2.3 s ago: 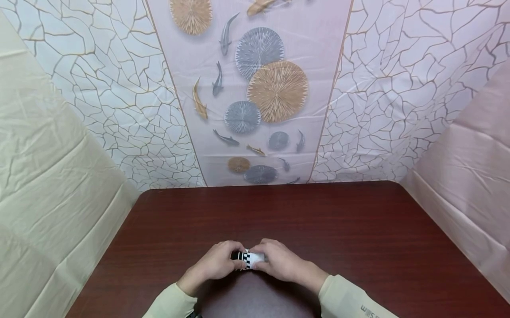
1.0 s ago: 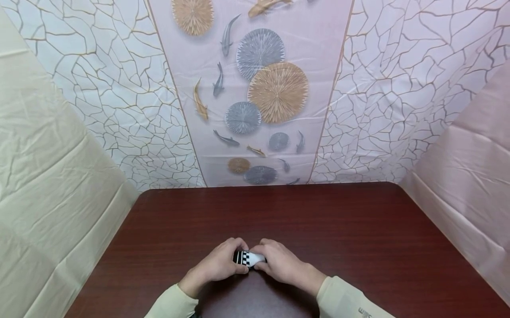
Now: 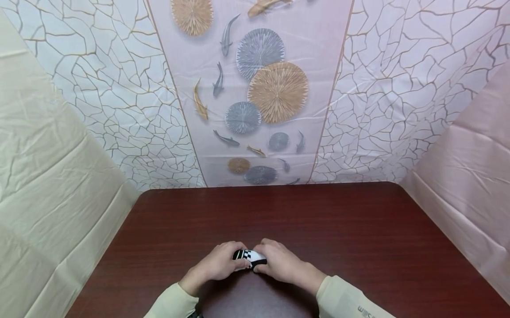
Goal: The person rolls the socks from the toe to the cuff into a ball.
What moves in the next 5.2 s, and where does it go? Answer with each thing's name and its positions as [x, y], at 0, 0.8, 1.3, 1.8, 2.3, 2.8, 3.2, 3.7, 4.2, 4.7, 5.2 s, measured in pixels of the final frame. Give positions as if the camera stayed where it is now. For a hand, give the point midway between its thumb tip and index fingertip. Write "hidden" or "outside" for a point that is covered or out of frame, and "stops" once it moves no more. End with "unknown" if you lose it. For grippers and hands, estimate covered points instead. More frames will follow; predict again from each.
black and white checkered socks: [249, 258] [249, 249] [251, 235] [254, 231] [249, 226] [254, 231] [256, 234] stops
left hand: [254, 258] [255, 236] [257, 230] [261, 228] [260, 222] [264, 226] [263, 225] [264, 227] [259, 226] [259, 231] [261, 237]
right hand: [258, 262] [256, 253] [254, 244] [255, 238] [266, 220] [267, 221] [266, 225] [262, 225] [260, 228] [261, 222] [261, 219]

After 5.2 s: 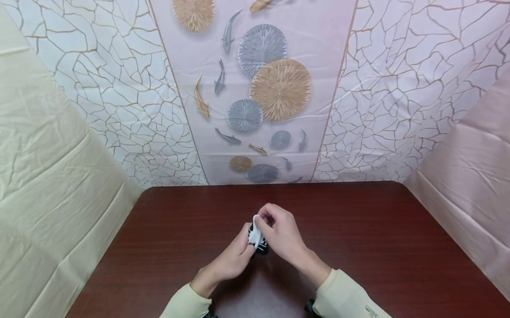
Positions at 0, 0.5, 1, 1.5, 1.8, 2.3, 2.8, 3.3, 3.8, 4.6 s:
black and white checkered socks: [257, 236] [253, 237] [254, 237] [250, 231] [246, 226] [248, 226] [245, 233] [246, 237] [248, 239] [229, 218]
left hand: [262, 236] [257, 237] [258, 238] [254, 230] [251, 224] [251, 224] [251, 230] [250, 237] [252, 238] [238, 219]

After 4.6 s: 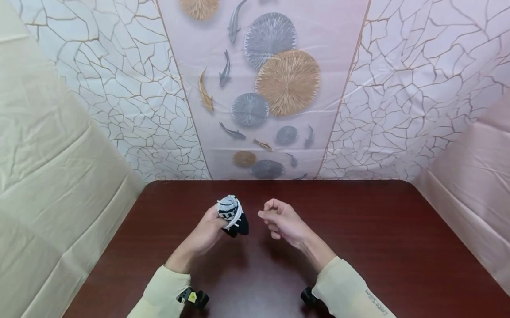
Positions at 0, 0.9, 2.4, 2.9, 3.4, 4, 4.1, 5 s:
black and white checkered socks: [233, 216] [247, 224] [249, 211] [248, 215] [249, 218] [248, 226] [247, 230] [247, 214]
left hand: [242, 217] [249, 219] [241, 195] [244, 193] [248, 195] [258, 208] [261, 210] [252, 201]
right hand: [266, 213] [259, 212] [251, 210] [250, 215] [251, 220] [255, 234] [254, 237] [253, 212]

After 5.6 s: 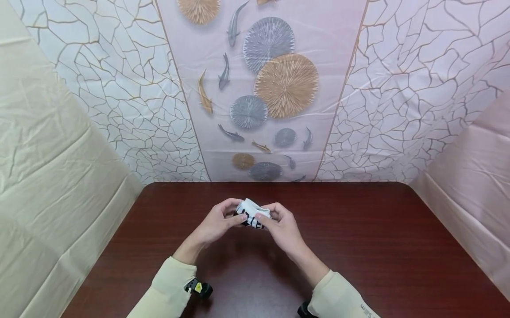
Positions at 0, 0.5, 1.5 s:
black and white checkered socks: [252, 214] [255, 230] [265, 237]
left hand: [252, 209] [258, 215] [263, 222]
right hand: [262, 213] [267, 221] [276, 229]

